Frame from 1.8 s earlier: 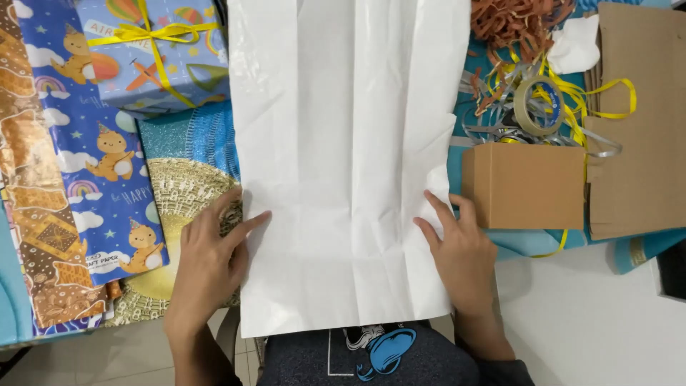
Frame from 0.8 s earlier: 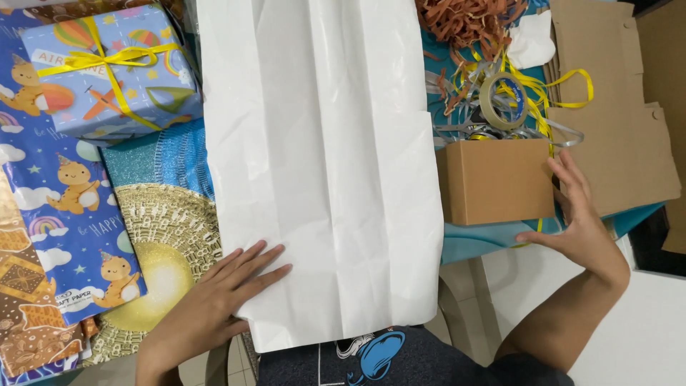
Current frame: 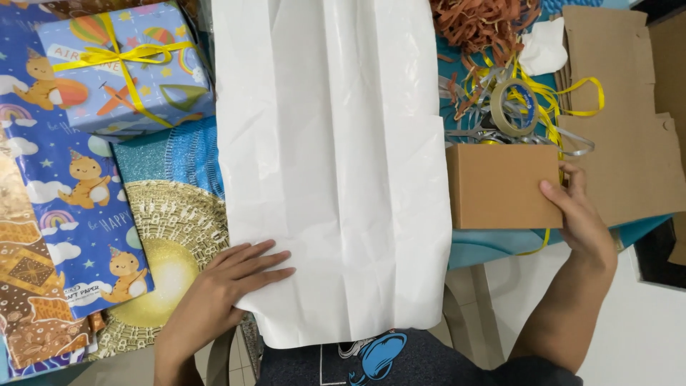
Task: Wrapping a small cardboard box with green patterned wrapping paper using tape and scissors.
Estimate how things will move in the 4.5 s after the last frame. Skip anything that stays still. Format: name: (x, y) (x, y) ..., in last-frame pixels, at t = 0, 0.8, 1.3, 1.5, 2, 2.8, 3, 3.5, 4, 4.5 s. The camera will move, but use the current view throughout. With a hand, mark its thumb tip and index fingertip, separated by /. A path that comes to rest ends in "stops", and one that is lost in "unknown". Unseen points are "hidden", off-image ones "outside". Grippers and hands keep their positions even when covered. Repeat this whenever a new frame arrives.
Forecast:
small brown cardboard box: (505, 187) (362, 168) (364, 184) (369, 169) (370, 264) (352, 263) (351, 264) (352, 262) (341, 248) (342, 249)
green patterned wrapping paper with white back: (332, 166) (333, 178) (330, 191) (329, 187) (337, 242) (328, 237) (326, 234) (332, 235) (334, 231) (334, 225)
left hand: (231, 305)/(291, 271) (240, 303)/(300, 280) (294, 309)/(309, 284) (282, 301)/(298, 276) (263, 373)/(308, 372) (294, 355)/(317, 324) (295, 355)/(319, 328) (273, 262)/(286, 228) (251, 302)/(248, 249) (285, 354)/(290, 326)
right hand: (546, 180)/(555, 166) (413, 159)/(419, 114) (409, 172)/(415, 125) (416, 155)/(416, 119) (409, 251)/(412, 204) (360, 312)/(325, 248) (349, 309)/(311, 251) (365, 316)/(317, 249) (375, 323)/(316, 240) (476, 338)/(455, 302)

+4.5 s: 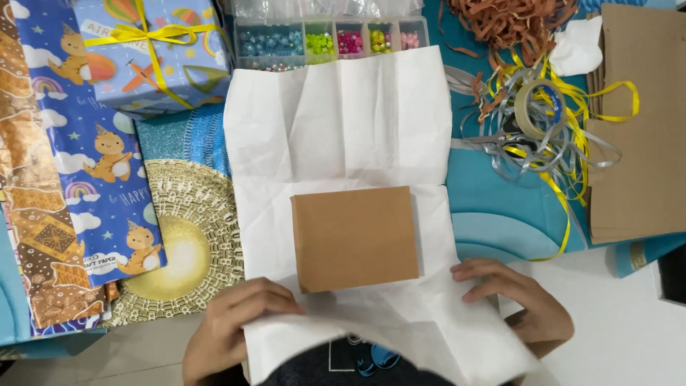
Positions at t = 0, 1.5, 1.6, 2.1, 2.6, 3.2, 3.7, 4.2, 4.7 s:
green patterned wrapping paper with white back: (348, 214) (341, 195) (339, 193) (341, 188) stops
left hand: (292, 336)/(299, 310) (385, 280)/(377, 214) (384, 277)/(377, 213) (378, 270)/(374, 214) (382, 271)/(359, 200) (376, 266)/(335, 181) (386, 262)/(331, 167) (391, 276)/(354, 172) (389, 272)/(352, 176)
right hand: (485, 340)/(466, 301) (449, 191)/(465, 213) (454, 170)/(474, 160) (352, 193)/(352, 164) (355, 188)/(358, 171) (354, 173)/(362, 168) (354, 170)/(357, 165) (352, 161)/(355, 165) (335, 97)/(352, 58)

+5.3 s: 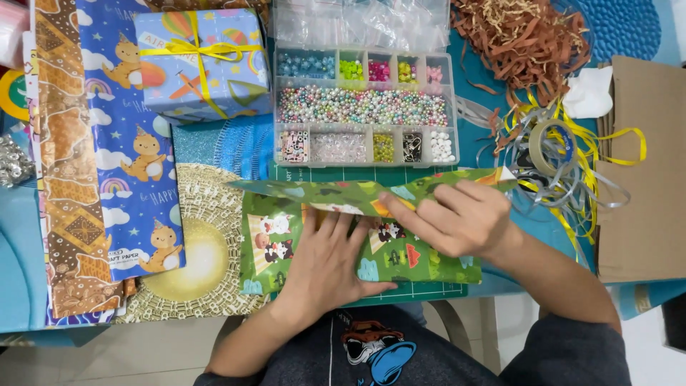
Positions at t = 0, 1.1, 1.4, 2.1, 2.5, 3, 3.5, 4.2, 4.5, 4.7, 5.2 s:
left hand: (397, 292)/(373, 210) (371, 284)/(339, 269) (371, 284)/(327, 287) (331, 266)/(369, 250) (370, 276)/(374, 244) (369, 279)/(372, 245) (365, 276)/(365, 244) (207, 189)/(226, 161) (247, 170)/(249, 185) (237, 169)/(244, 184) (271, 218)/(253, 184)
right hand: (392, 204)/(384, 200) (381, 265)/(377, 249) (377, 263)/(371, 253) (363, 284)/(374, 261) (494, 193)/(494, 171) (459, 190)/(461, 183) (479, 192)/(475, 185) (346, 287)/(338, 245) (345, 286)/(338, 245) (351, 282)/(338, 246) (354, 279)/(341, 245)

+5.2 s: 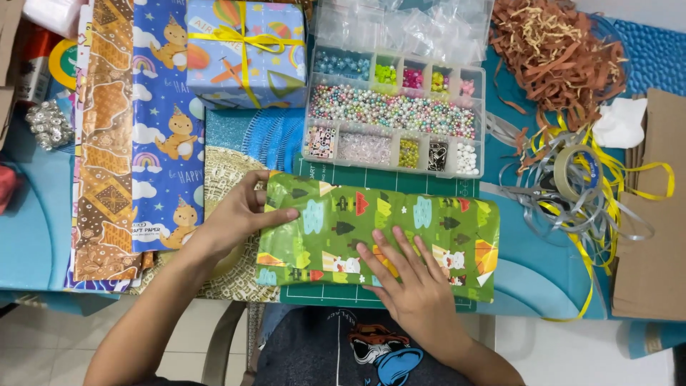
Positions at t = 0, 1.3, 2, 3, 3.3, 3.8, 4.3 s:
roll of clear tape: (578, 173) (578, 173) (578, 173) (622, 163) outside (422, 234) (415, 261)
left hand: (293, 213)/(278, 178) (383, 286)/(389, 272) (387, 278)/(404, 256) (391, 274)/(408, 254) (393, 279)/(402, 258) (396, 275)/(386, 240) (419, 300)/(420, 238)
right hand: (367, 284)/(360, 247) (380, 292)/(393, 277) (393, 289)/(401, 278) (646, 164)/(678, 157) outside (412, 283)/(458, 249) (405, 302)/(405, 297)

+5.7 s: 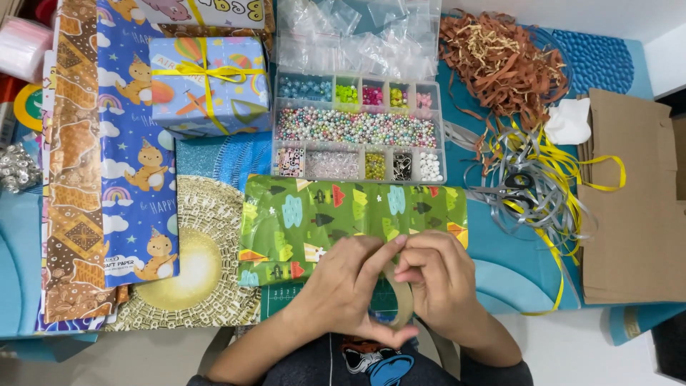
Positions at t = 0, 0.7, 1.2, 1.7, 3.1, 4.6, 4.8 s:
roll of clear tape: (397, 292) (381, 333) (405, 319) (402, 316) (364, 334) (390, 294) (416, 307)
black-handled scissors: (507, 194) (507, 194) (507, 194) (510, 189) (451, 308) (496, 191) (496, 191)
left hand: (415, 338)/(399, 240) (402, 353)/(418, 266) (401, 352)/(417, 262) (395, 349)/(412, 260) (390, 355)/(414, 260) (390, 350)/(328, 244) (380, 384)/(320, 257)
right hand: (404, 261)/(402, 264) (420, 268)/(415, 268) (455, 241)/(488, 215) (518, 206)/(509, 179) (461, 349)/(434, 305) outside/(414, 314) (474, 368)/(435, 342)

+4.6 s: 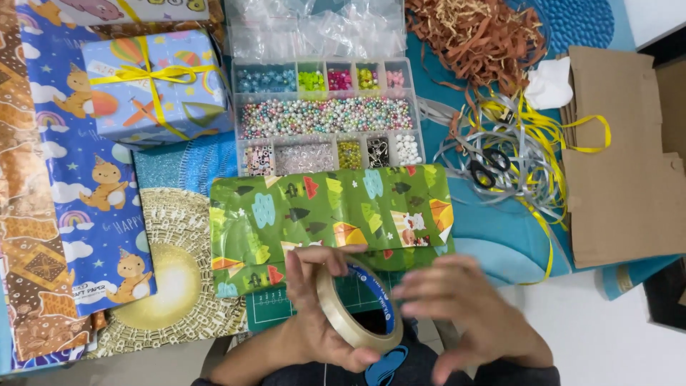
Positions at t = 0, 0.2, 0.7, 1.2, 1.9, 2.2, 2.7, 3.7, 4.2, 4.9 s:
roll of clear tape: (358, 303) (397, 305) (507, 144) (493, 145) stops
left hand: (370, 355)/(292, 253) outside/(284, 268) (350, 298)/(351, 300) (346, 281)/(345, 285) (346, 280)/(350, 290) (342, 278)/(333, 290) (340, 274)/(331, 267) (336, 287)/(344, 269) (340, 275)/(338, 260) (343, 277)/(334, 269)
right hand: outside/(399, 309) (462, 360)/(422, 334) (492, 165)/(494, 151) (364, 249)/(353, 243) (359, 259)/(356, 259) (360, 263)/(356, 260) (382, 278)/(366, 258) (345, 290)/(338, 290) (354, 260)/(358, 259) (349, 261)/(356, 257)

